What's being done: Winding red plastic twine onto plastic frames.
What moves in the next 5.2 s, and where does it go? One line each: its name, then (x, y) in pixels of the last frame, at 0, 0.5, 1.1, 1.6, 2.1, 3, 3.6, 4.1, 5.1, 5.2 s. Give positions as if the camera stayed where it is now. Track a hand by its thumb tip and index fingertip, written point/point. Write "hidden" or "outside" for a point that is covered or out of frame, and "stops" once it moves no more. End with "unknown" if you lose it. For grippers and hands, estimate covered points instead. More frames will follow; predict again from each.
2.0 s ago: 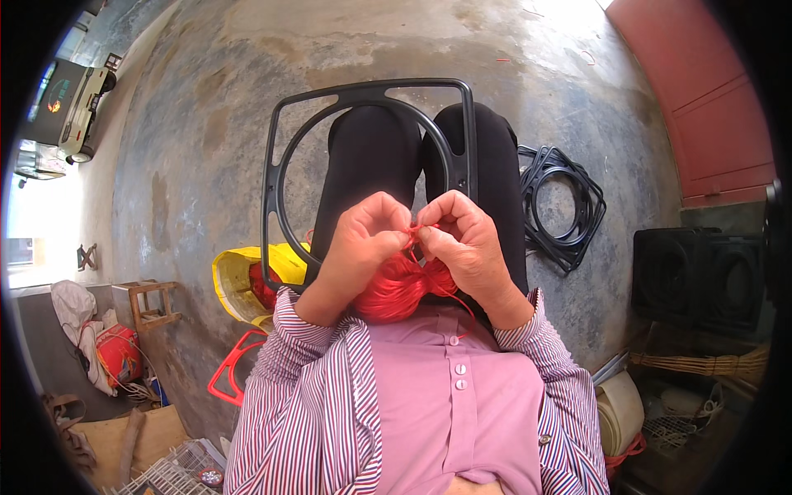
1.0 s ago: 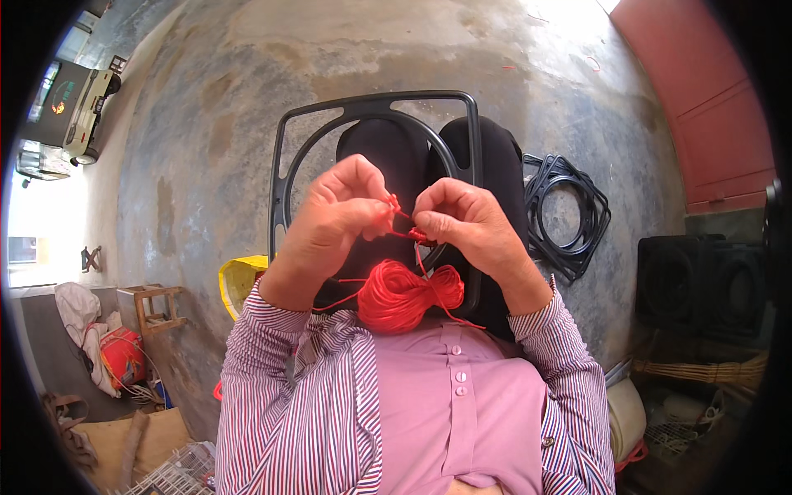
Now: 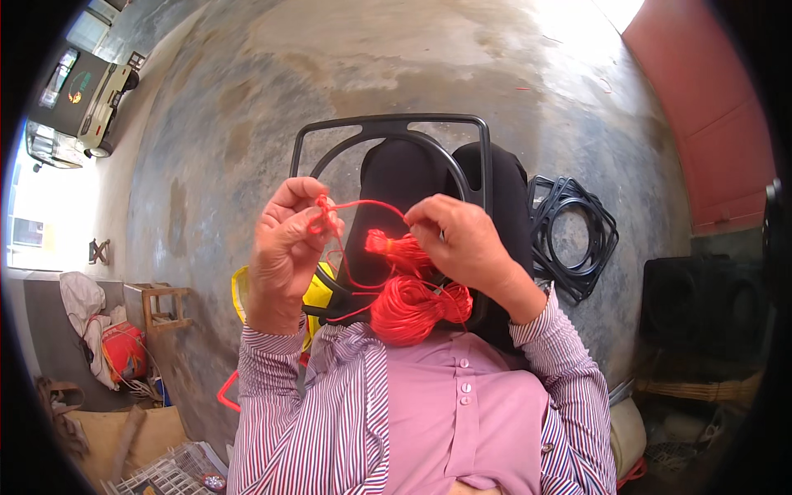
red twine bundle with yellow band: (400, 250) (393, 246) (433, 200) (496, 201) (535, 206) (545, 221) (536, 232) (511, 226) (514, 179) (511, 182)
left hand: (309, 207)/(317, 187) (232, 200)/(240, 173) (276, 234)/(275, 216) (326, 223)/(331, 209) (326, 209)/(329, 203) (323, 213)/(328, 200) (306, 201)/(312, 189) (288, 203)/(294, 192) (285, 213)/(289, 199) (295, 216)/(301, 202)
right hand: (413, 233)/(416, 223) (411, 245)/(407, 230) (442, 204)/(443, 189) (530, 163)/(519, 157) (561, 181)/(553, 173) (583, 193)/(570, 191) (567, 199)/(556, 190) (538, 202)/(533, 187) (553, 188)/(558, 163) (556, 185)/(559, 162)

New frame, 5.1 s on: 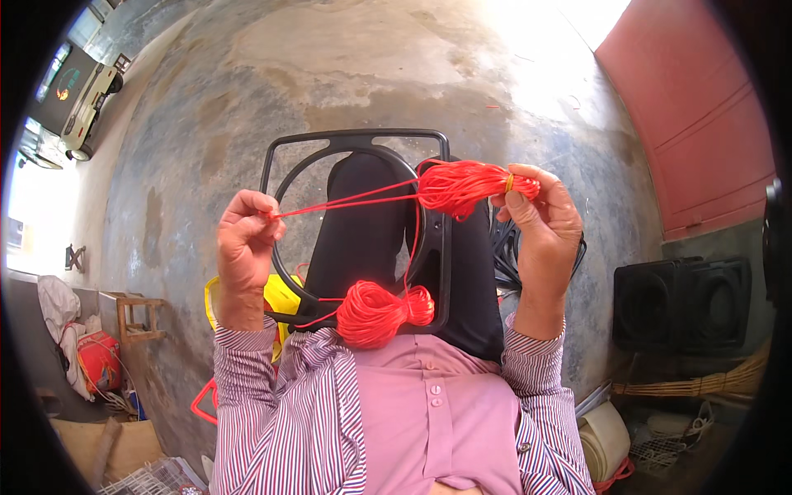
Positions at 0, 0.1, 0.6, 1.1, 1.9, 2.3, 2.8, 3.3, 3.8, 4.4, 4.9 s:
red twine bundle with yellow band: (470, 186) (467, 188) (441, 204) (446, 209) (525, 234) (520, 258) (473, 278) stops
left hand: (258, 219)/(262, 205) (267, 222)/(273, 209) (375, 218)/(374, 207) (393, 209)/(389, 213) (365, 264)/(367, 259) (449, 262)/(458, 249) (444, 264)/(442, 260) (443, 250)/(442, 244) (442, 250)/(438, 236) (441, 251)/(444, 243) (452, 257)/(443, 255)
right hand: (508, 193)/(513, 170) (511, 190)/(514, 169) (482, 205)/(482, 182) (482, 207)/(482, 189) (573, 193)/(556, 189) (555, 226)/(542, 206) (457, 266)/(461, 255) (455, 264)/(458, 264) (455, 262)/(456, 260) (465, 253)/(463, 254) (457, 260)/(459, 254)

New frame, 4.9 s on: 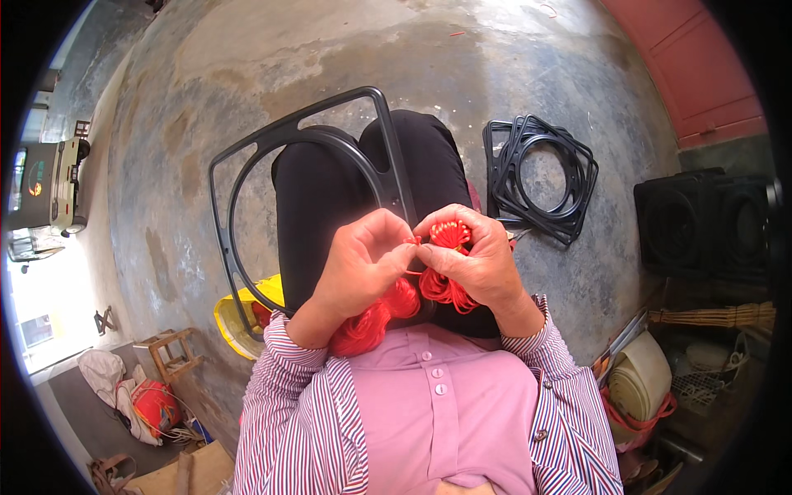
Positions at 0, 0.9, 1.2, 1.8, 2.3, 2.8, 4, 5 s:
left hand: (416, 243)/(409, 240) (412, 250)/(405, 243) (411, 253)/(406, 248) (399, 255)/(398, 247) (395, 245)/(391, 240) (393, 236)/(391, 232) (406, 242)/(412, 240) (406, 246)/(398, 245)

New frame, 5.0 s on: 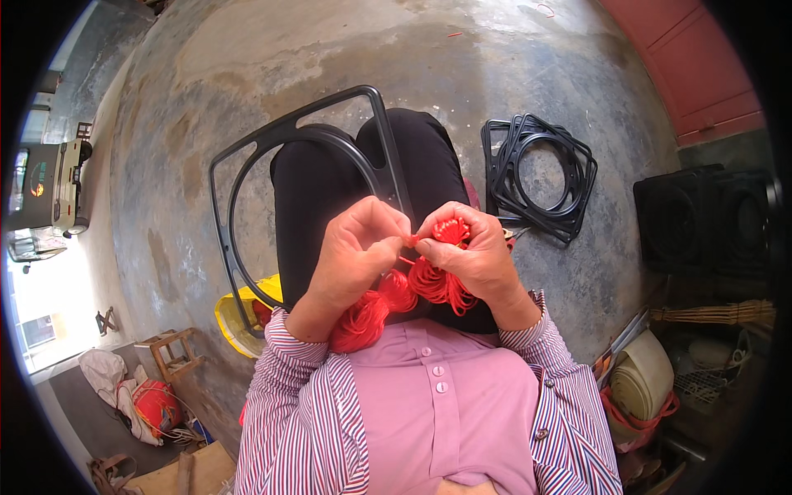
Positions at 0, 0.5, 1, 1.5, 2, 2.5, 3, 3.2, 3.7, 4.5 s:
left hand: (402, 240)/(394, 238) (407, 241)/(403, 233) (413, 237)/(411, 231) (387, 243)/(389, 242) (396, 237)/(387, 231) (411, 253)/(401, 247) (390, 241)/(381, 234) (394, 239)/(385, 230) (383, 226)/(386, 208) (401, 233)/(399, 229)
right hand: (426, 241)/(424, 233) (433, 236)/(430, 236) (428, 234)/(426, 232) (443, 234)/(442, 231) (438, 233)/(445, 221) (430, 245)/(433, 234) (440, 240)/(442, 236) (438, 243)/(440, 240) (436, 247)/(436, 243) (436, 250)/(435, 243)

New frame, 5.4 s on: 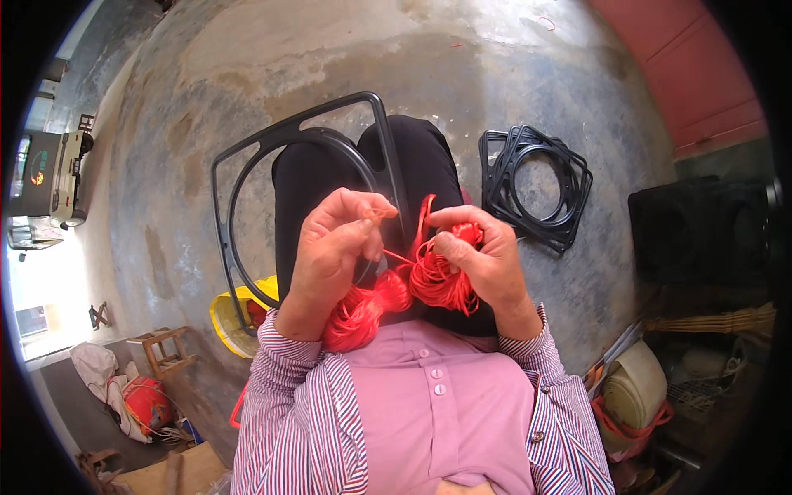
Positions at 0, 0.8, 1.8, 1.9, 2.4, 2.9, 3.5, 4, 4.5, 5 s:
red twine bundle with yellow band: (445, 269) (389, 242) (130, 310) (135, 332) (238, 353) hidden hidden hidden hidden hidden
thin orange rubber band: (377, 215) hidden (396, 231) (399, 230) (378, 235) (342, 284) (361, 275) (373, 285) (371, 283) (368, 278)
left hand: (365, 220)/(366, 213) (402, 276)/(401, 277) (120, 323)/(106, 313) (128, 343)/(115, 335) (232, 350)/(231, 341) (317, 314)/(303, 293) (344, 284)/(343, 280) (357, 293)/(358, 290) (357, 292)/(358, 276) (360, 276)/(356, 274)
right hand: (442, 238)/(440, 232) (381, 200)/(356, 191) (399, 228)/(396, 225) (399, 225)/(395, 220) (380, 234)/(376, 233) (345, 285)/(346, 280) (365, 279)/(363, 272) (372, 286)/(370, 280) (373, 287)/(372, 280) (375, 284)/(380, 277)

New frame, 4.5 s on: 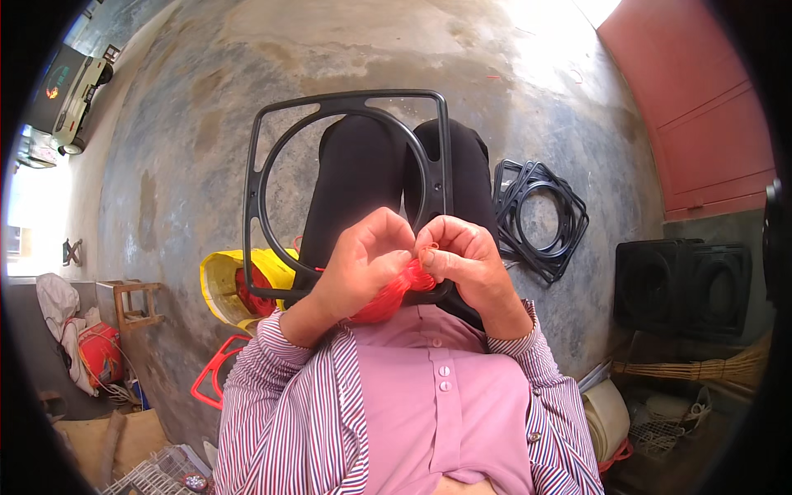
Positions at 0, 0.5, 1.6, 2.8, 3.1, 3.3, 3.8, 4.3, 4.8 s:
red twine bundle: (391, 290) (391, 290) (391, 290) (438, 226) (439, 221) (437, 224) (405, 217) (402, 221) (436, 256)
thin orange rubber band: (423, 250) (416, 247) (431, 245) (467, 209) (480, 215) (482, 196) (451, 222) (449, 212) (455, 215)
left hand: (410, 255)/(409, 242) (411, 243)/(405, 242) (408, 232)/(400, 231) (439, 245)/(443, 204) (440, 238)/(441, 207) (435, 236)/(439, 209) (422, 206)/(433, 188) (411, 189)/(424, 176) (442, 264)/(454, 239)
right hand: (425, 253)/(422, 248) (422, 254)/(425, 250) (503, 271)/(488, 274) (446, 230)/(456, 199) (460, 238)/(473, 183) (458, 262)/(467, 186) (461, 251)/(466, 250) (483, 229)/(484, 226) (457, 187)/(463, 196)

